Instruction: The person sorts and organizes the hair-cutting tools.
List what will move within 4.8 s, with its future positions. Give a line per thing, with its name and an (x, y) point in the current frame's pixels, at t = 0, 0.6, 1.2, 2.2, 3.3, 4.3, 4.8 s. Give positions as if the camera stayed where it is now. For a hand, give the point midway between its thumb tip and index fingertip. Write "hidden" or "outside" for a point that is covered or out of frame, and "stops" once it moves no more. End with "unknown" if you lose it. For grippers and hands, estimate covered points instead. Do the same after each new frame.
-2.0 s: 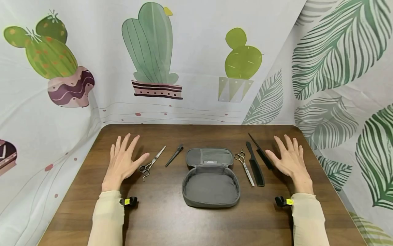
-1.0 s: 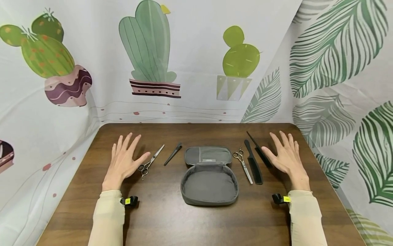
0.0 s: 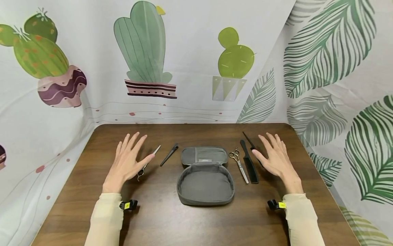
silver cutting scissors with dark handles: (150, 158) (150, 158) (150, 158) (150, 158) (148, 165) (147, 164) (154, 153)
left hand: (146, 145) (147, 152) (145, 161) (140, 167) (136, 175) (137, 172) (144, 161)
right hand: (252, 143) (236, 153) (222, 165) (218, 170) stops

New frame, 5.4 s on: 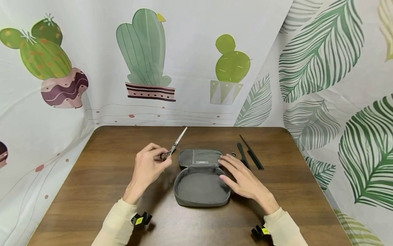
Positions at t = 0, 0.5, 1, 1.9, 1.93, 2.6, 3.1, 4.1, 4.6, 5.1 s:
silver cutting scissors with dark handles: (174, 147) (191, 148) (202, 151) (211, 155) (211, 155) (213, 154) (215, 153) (215, 162) (215, 163) (212, 161)
left hand: (165, 155) (182, 157) (192, 161) (200, 165) (200, 165) (201, 161) (198, 157) (199, 164) (199, 167) (195, 163)
right hand: (215, 168) (212, 154) (207, 148) (206, 156) (206, 156) (209, 155) (212, 153) (212, 163) (212, 164) (213, 157)

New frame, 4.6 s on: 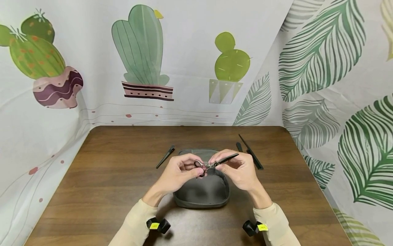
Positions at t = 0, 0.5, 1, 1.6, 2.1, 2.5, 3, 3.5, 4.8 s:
silver cutting scissors with dark handles: (215, 164) (212, 162) (208, 159) (205, 159) (205, 159) (204, 159) (204, 159) (203, 158) (202, 162)
left hand: (198, 168) (194, 165) (189, 161) (188, 160) (188, 160) (188, 160) (189, 161) (189, 161) (190, 167)
right hand: (212, 165) (213, 158) (221, 151) (209, 158) (209, 158) (209, 159) (210, 158) (211, 156) (207, 156)

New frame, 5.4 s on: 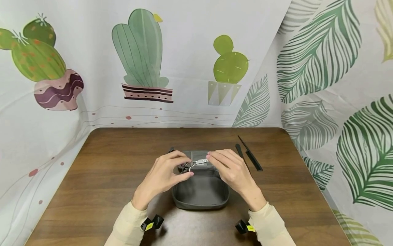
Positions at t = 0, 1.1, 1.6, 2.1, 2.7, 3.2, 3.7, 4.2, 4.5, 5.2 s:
silver cutting scissors with dark handles: (198, 162) (194, 157) (186, 154) (179, 154) (173, 156) (168, 157) (167, 157) (168, 157) (171, 156) (179, 155)
left hand: (188, 168) (182, 163) (175, 160) (171, 159) (164, 161) (159, 162) (159, 162) (162, 160) (165, 157) (173, 155)
right hand: (205, 158) (208, 152) (216, 152) (214, 163) stops

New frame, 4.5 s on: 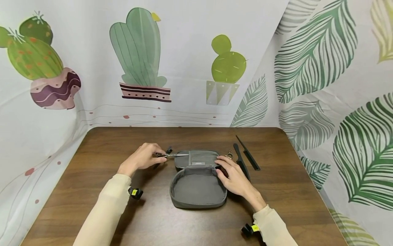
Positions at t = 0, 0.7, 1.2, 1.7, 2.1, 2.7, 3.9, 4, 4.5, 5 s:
silver cutting scissors with dark handles: (169, 156) (177, 154) (182, 154) (186, 154) stops
left hand: (163, 157) (171, 155) (175, 154) (180, 153) (183, 154) (185, 154) (187, 154) (187, 154) (182, 156) (176, 171)

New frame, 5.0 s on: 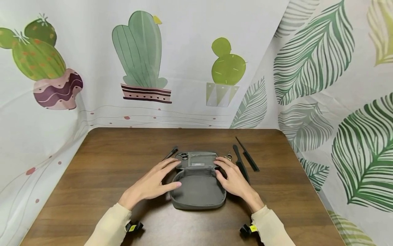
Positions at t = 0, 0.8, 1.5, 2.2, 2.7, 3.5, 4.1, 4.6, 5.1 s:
silver thinning shears: (228, 157) (228, 157) (228, 157) (231, 166) (231, 166) (235, 159) (221, 160) (212, 168) (211, 175)
left hand: (176, 172) (175, 181) stops

